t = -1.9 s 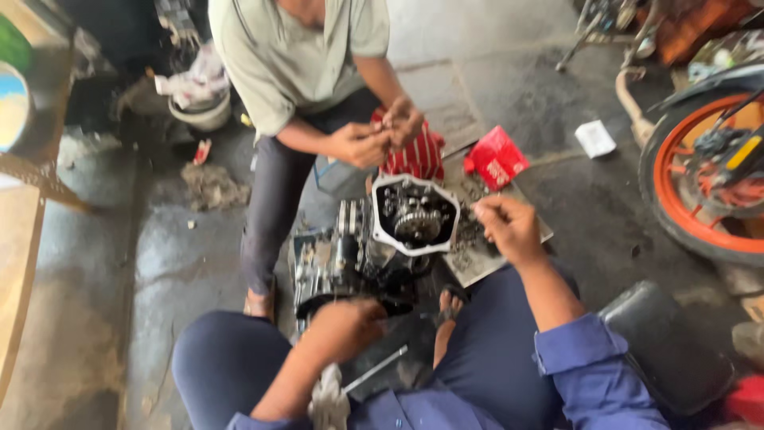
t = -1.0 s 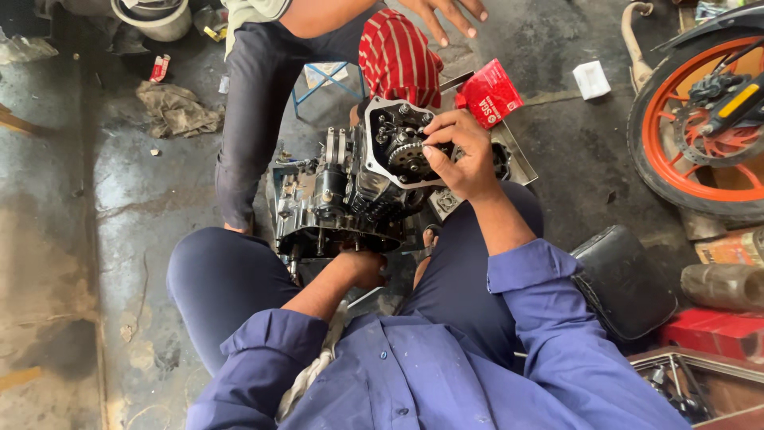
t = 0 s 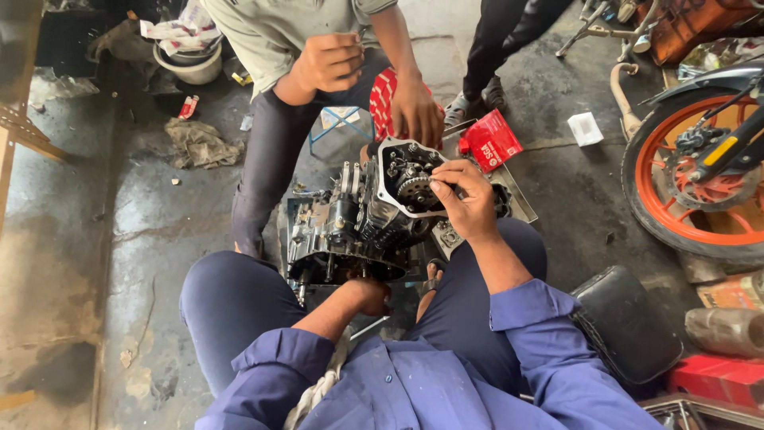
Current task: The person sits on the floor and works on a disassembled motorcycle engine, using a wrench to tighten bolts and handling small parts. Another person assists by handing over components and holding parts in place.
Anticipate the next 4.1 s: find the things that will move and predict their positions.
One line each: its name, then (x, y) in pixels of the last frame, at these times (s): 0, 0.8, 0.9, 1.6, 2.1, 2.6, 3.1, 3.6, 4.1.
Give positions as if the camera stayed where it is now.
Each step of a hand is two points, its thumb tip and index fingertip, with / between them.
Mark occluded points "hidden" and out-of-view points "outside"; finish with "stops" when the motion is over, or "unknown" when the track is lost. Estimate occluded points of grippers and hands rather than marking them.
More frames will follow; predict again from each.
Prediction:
left hand: (392, 316)/(388, 299) (378, 314)/(378, 297) (376, 317)/(376, 300) (384, 313)/(382, 296) stops
right hand: (435, 183)/(435, 179) (402, 214)/(407, 207) (378, 261)/(377, 257) (397, 312)/(409, 302) (398, 312)/(409, 301) (400, 316)/(404, 304) (398, 311)/(395, 297) stops

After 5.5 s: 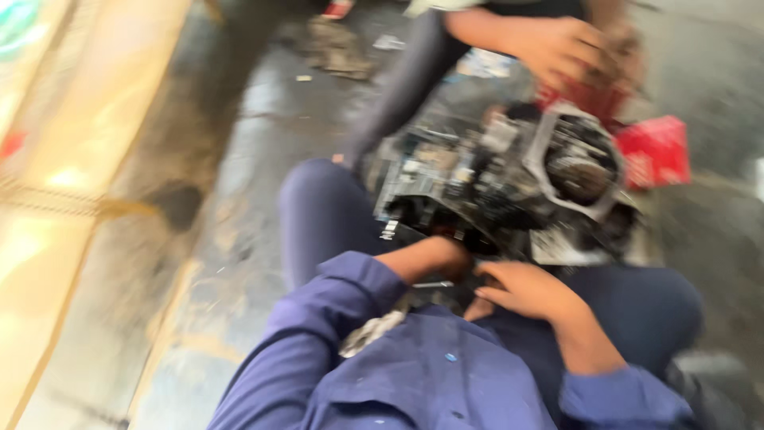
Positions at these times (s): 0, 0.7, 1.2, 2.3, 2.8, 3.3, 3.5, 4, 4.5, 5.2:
left hand: (456, 285)/(456, 279) (457, 280)/(454, 267) (455, 278)/(450, 262) (451, 276)/(447, 263) (450, 273)/(448, 259) (451, 283)/(452, 269) stops
right hand: (480, 294)/(479, 277) (474, 278)/(476, 258) (478, 278)/(480, 260) (481, 275)/(483, 257) (481, 274)/(483, 254) (486, 286)/(488, 265) (505, 274)/(508, 254) (602, 220)/(610, 210) (553, 241)/(529, 241) (534, 203)/(485, 201)

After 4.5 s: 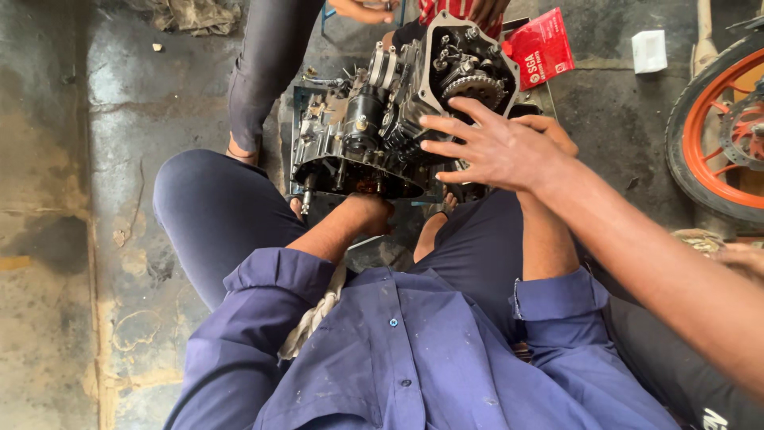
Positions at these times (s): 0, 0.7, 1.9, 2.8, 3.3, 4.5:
right hand: (472, 163)/(451, 169) (444, 128)/(394, 140) (457, 120)/(411, 130) (497, 133)/(485, 131) (497, 137)/(490, 150) (502, 126)/(485, 128)

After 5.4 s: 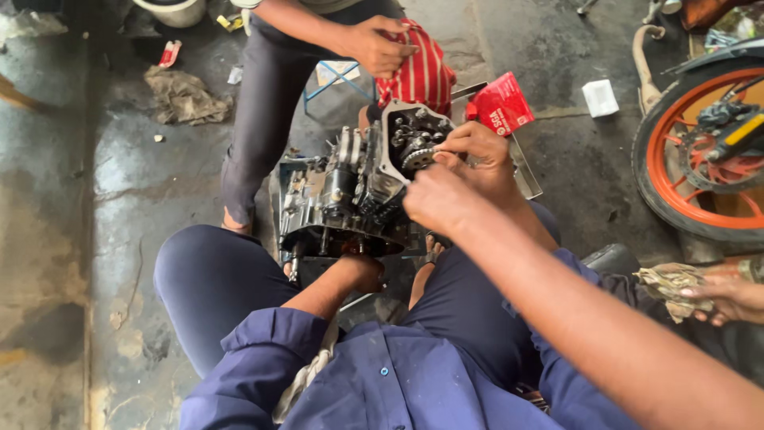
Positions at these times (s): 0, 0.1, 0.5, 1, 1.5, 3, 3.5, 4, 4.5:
right hand: (411, 202)/(417, 201) (417, 202)/(423, 203) (409, 150)/(404, 154) (406, 132)/(412, 136) (414, 131)/(416, 138) (423, 134)/(419, 150) (423, 135)/(418, 150) (433, 132)/(423, 145) (438, 130)/(429, 150)

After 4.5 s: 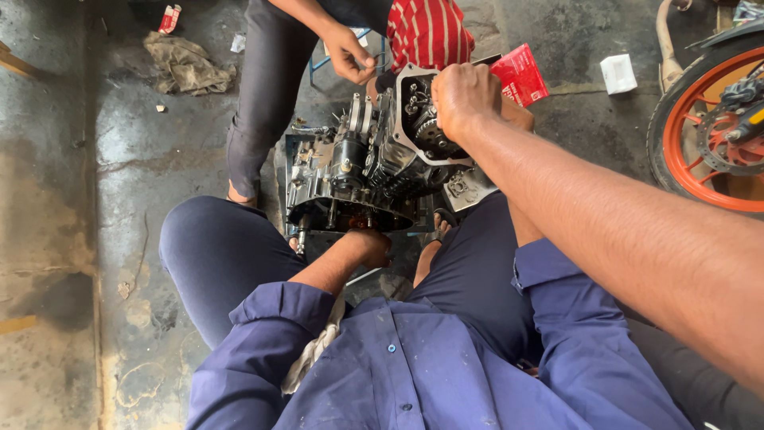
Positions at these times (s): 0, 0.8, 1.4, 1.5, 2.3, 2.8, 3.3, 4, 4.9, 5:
right hand: (457, 95)/(446, 117) (450, 95)/(451, 100) (462, 132)/(462, 106) (463, 133)/(461, 117) (462, 133)/(462, 121) (462, 135)/(460, 122) (461, 134)/(461, 121) (462, 116)/(462, 105) (460, 133)/(459, 120) (461, 132)/(460, 119)

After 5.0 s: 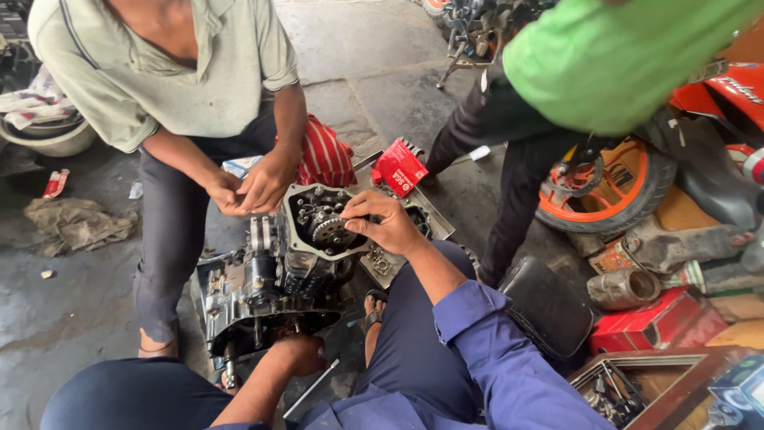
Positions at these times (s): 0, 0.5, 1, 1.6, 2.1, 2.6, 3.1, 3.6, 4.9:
white cloth rag: outside outside outside outside (261, 413) (278, 374) hidden hidden hidden
left hand: (327, 369)/(322, 351) (326, 369)/(321, 351) (318, 370)/(312, 360) outside (250, 428)/(265, 411) (283, 368)/(292, 361) (303, 198)/(302, 185) (311, 211)/(306, 206) (310, 207)/(301, 211)
right hand: (347, 228)/(344, 218) (348, 225)/(347, 217) (359, 214)/(359, 210) (409, 198)/(409, 199) (393, 216)/(391, 208) (381, 190)/(381, 186) (367, 214)/(366, 205) (365, 220)/(365, 213) (365, 221)/(363, 213)

